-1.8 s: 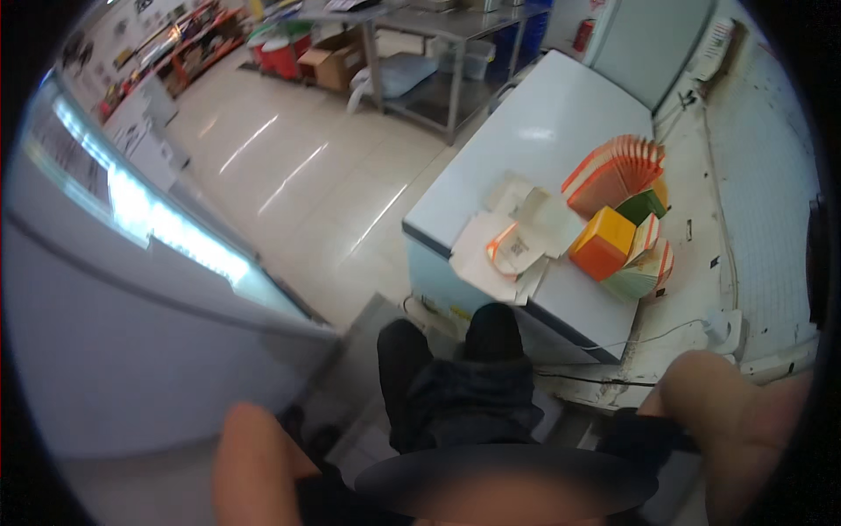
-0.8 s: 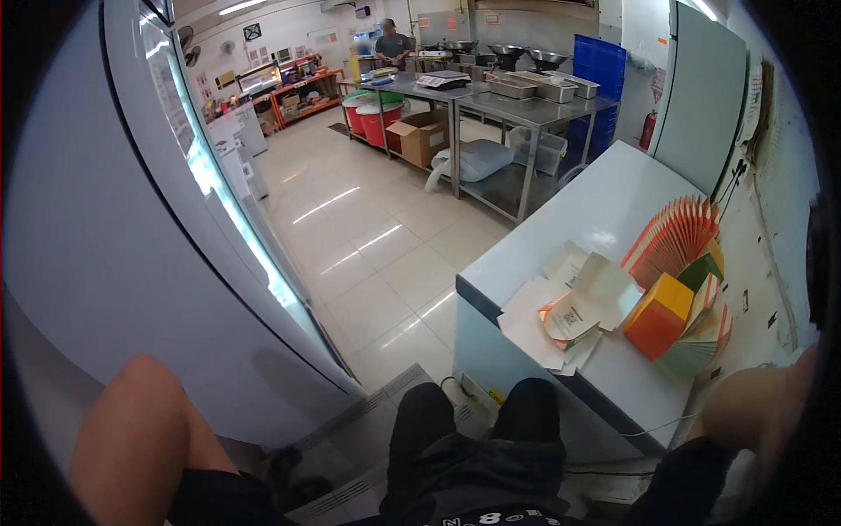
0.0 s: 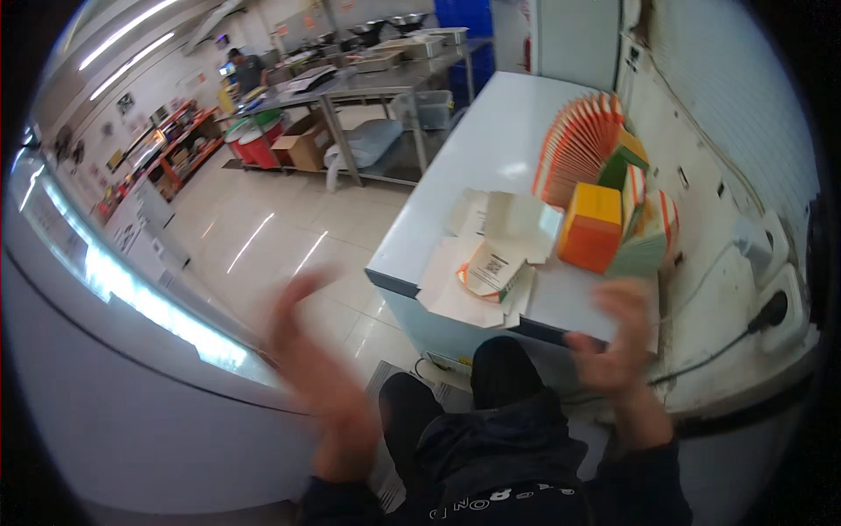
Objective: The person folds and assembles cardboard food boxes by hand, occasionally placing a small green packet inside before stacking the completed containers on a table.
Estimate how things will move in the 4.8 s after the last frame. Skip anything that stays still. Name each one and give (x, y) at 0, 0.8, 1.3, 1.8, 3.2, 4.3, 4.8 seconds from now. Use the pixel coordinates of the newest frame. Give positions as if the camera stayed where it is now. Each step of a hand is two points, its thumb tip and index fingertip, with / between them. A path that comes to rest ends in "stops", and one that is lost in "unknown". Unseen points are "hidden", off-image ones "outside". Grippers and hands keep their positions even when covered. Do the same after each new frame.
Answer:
printed cardboard food box: (506, 250) (473, 285) (441, 284) (438, 299) (423, 316) (430, 313) (435, 314)
left hand: (311, 344)/(282, 278) (446, 291)/(428, 267) (465, 328)/(395, 284) (468, 351)/(414, 293) (465, 358)/(388, 336) (446, 352)/(407, 319) (439, 349)/(396, 325)
right hand: (568, 334)/(593, 302) (527, 314)/(522, 304) (483, 349)/(476, 341) (476, 363)/(476, 352) (470, 361)/(460, 357) (467, 375)/(467, 364) (469, 371)/(470, 365)

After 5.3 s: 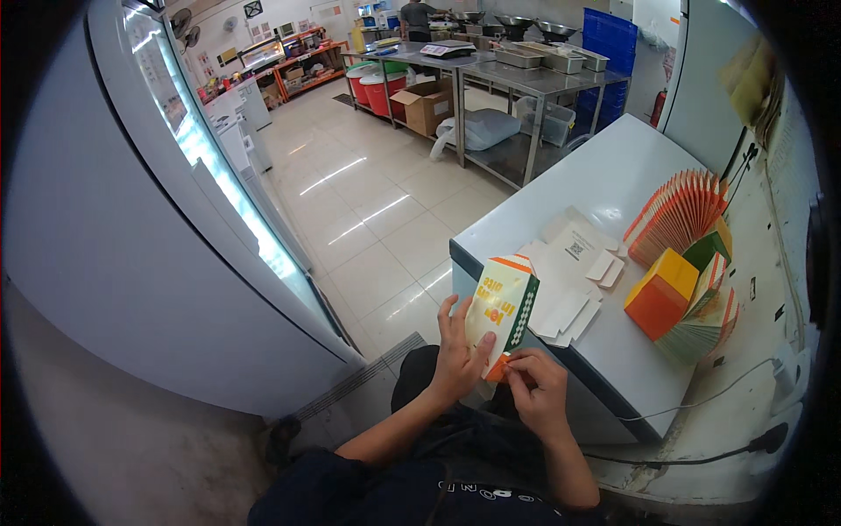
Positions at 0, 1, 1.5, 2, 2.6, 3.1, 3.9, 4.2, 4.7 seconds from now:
printed cardboard food box: (503, 316) (531, 342) (493, 321) (486, 367) (468, 312) (524, 342) (454, 293) (475, 312) (523, 325)
left hand: (491, 334)/(469, 301) (517, 369)/(525, 337) (516, 345)/(523, 341) (502, 353)/(502, 343) (501, 347)/(498, 335) (449, 318)/(475, 307) (432, 324)/(435, 325) (451, 345)/(452, 345) (487, 368)/(494, 348)
right hand: (510, 370)/(513, 368) (545, 356)/(551, 362) (514, 357)/(523, 333) (528, 348)/(528, 335) (498, 355)/(503, 333) (560, 342)/(536, 325) outside/(596, 519) unknown

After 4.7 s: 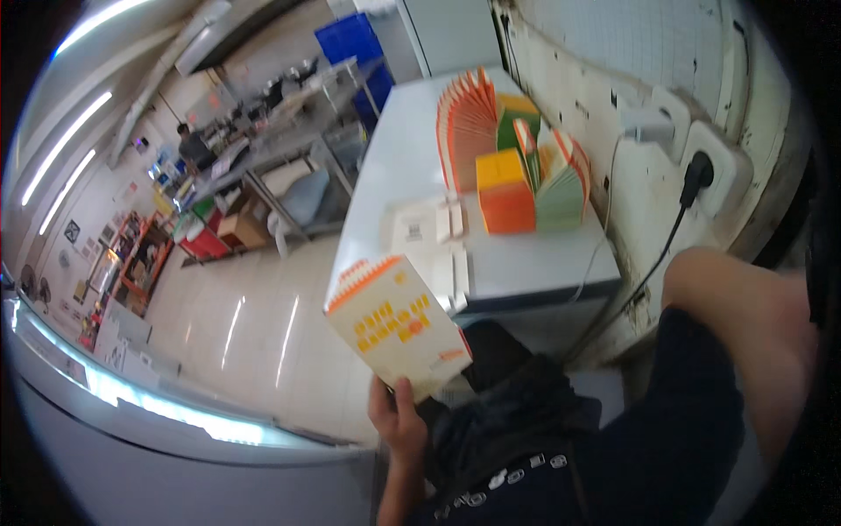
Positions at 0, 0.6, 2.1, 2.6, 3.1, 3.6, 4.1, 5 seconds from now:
printed cardboard food box: (399, 329) (424, 333) (480, 172) (526, 167) (544, 186) (539, 189) (542, 201) (541, 192)
stack of nested yellow-orange boxes: (539, 188) (539, 188) (539, 188) (539, 188) (555, 192) (550, 195) stops
left hand: (401, 380)/(398, 361) (414, 358)/(396, 341) (471, 185)/(432, 175) (520, 156)/(510, 134) (536, 168)/(512, 162) (532, 174)/(508, 162) (526, 168)/(503, 153) (537, 186)/(506, 152)
right hand: (769, 428)/(790, 376) (443, 343)/(433, 329) (487, 162)/(487, 148) (530, 150)/(549, 129) (563, 155)/(564, 127) (529, 153)/(540, 140) (561, 174)/(559, 153) (561, 177)/(565, 159)

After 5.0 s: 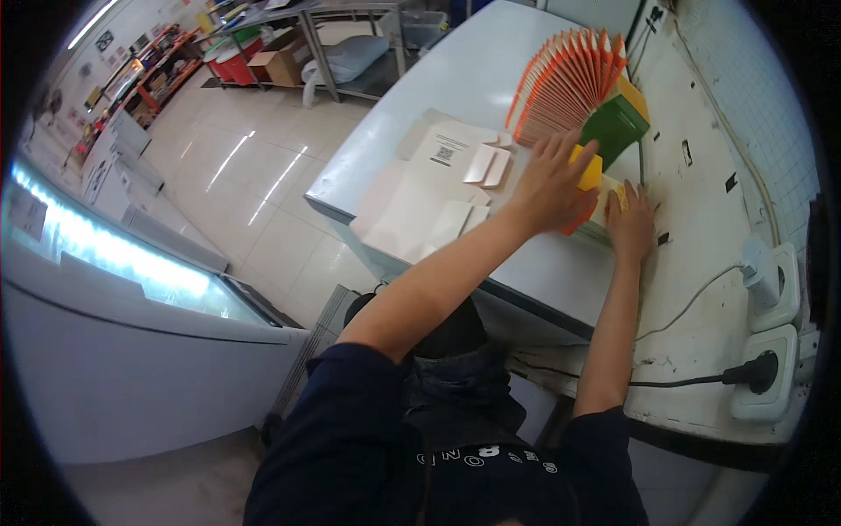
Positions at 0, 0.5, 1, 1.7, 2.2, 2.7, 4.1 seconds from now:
printed cardboard food box: (589, 195) (572, 182) stops
printed cardboard food box: hidden (435, 192) (418, 185) (387, 202) (382, 202) (325, 251) (290, 377)
pile of flat white box blanks: (431, 184) (428, 201) (401, 202) (359, 229) stops
left hand: (597, 196)/(591, 141) (461, 252)/(443, 227) (387, 246)/(367, 240) (346, 216)/(346, 214) (353, 225)/(351, 219) (319, 239)/(283, 236) (322, 352)/(316, 351)
right hand: (614, 194)/(628, 180) (467, 235)/(457, 205) (421, 238)/(409, 221) (370, 196)/(375, 203) (362, 198)/(363, 194) (361, 271)/(354, 256) (347, 361)/(342, 359)

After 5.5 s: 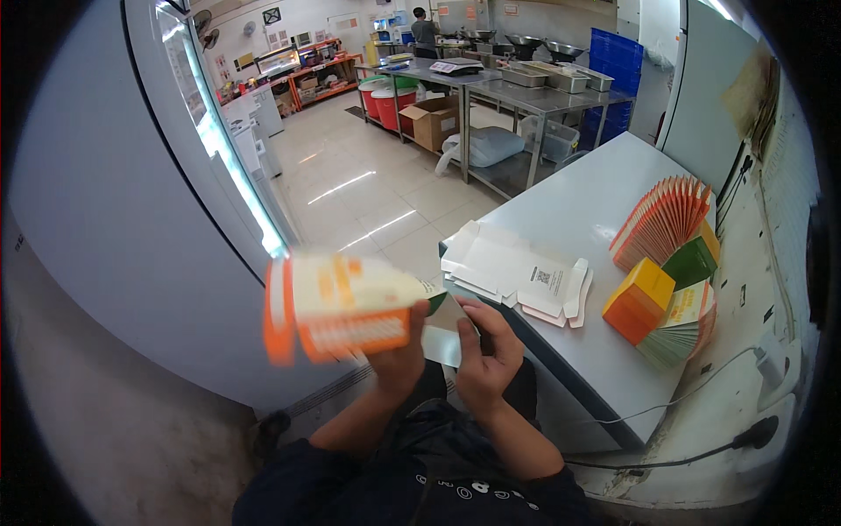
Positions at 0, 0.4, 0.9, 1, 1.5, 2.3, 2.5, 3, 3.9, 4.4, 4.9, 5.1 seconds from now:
printed cardboard food box: (374, 313) (386, 340) (387, 348) (380, 322) (424, 273) (448, 368) (448, 375) (434, 372) (419, 332) (413, 335) (414, 327) (409, 303)
left hand: (406, 303)/(389, 283) (426, 318)/(416, 296) (411, 329)/(402, 303) (433, 310)/(423, 284) (422, 320)/(427, 297) (422, 318)/(438, 303) (428, 325)/(438, 308) (420, 314)/(426, 298) (419, 299)/(398, 288) (441, 330)/(445, 315) (475, 356)/(465, 316) (445, 333)/(432, 298)
right hand: (450, 328)/(456, 309) (466, 316)/(468, 304) (458, 329)/(461, 315) (455, 326)/(460, 314) (448, 346)/(470, 314) (474, 327)/(478, 319) (485, 329)/(484, 320) (460, 344)/(457, 334) (457, 334)/(460, 324) (459, 328)/(463, 316) (457, 330)/(468, 301) (441, 337)/(451, 296)

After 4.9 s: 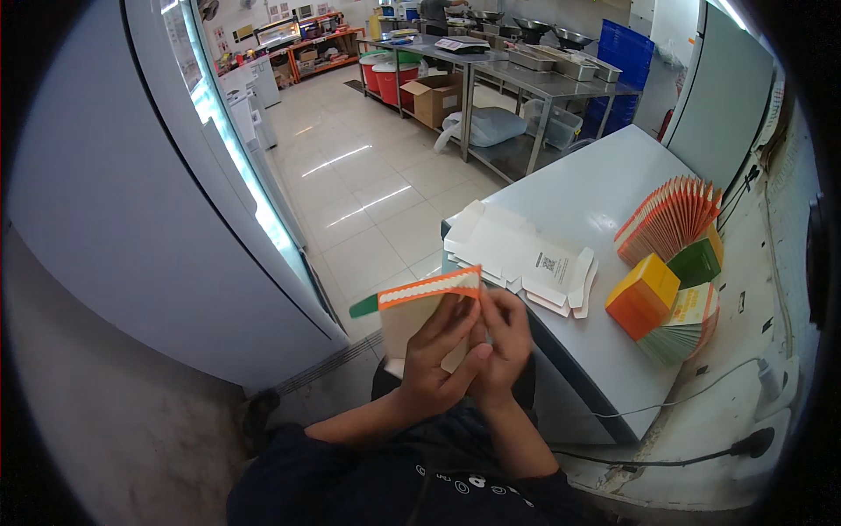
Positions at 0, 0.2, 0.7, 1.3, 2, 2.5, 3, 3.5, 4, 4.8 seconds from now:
printed cardboard food box: (420, 313) (417, 288) (453, 331) (469, 321) (470, 331) (455, 365) (412, 287) (442, 266) (440, 272) (417, 270)
left hand: (485, 346)/(476, 304) (455, 321)/(442, 284) (409, 283)/(416, 264) (442, 305)/(441, 303) (449, 324)/(447, 321) (467, 361)/(461, 339) (428, 313)/(383, 258) (454, 313)/(411, 245) (449, 311)/(406, 253) (423, 295)/(372, 260)
right hand: (466, 318)/(480, 288) (448, 323)/(461, 282) (474, 337)/(465, 310) (485, 314)/(490, 301) (474, 336)/(479, 328) (462, 356)/(460, 312) (440, 353)/(459, 301) (452, 334)/(456, 325) (457, 339)/(458, 333) (449, 335)/(448, 324)

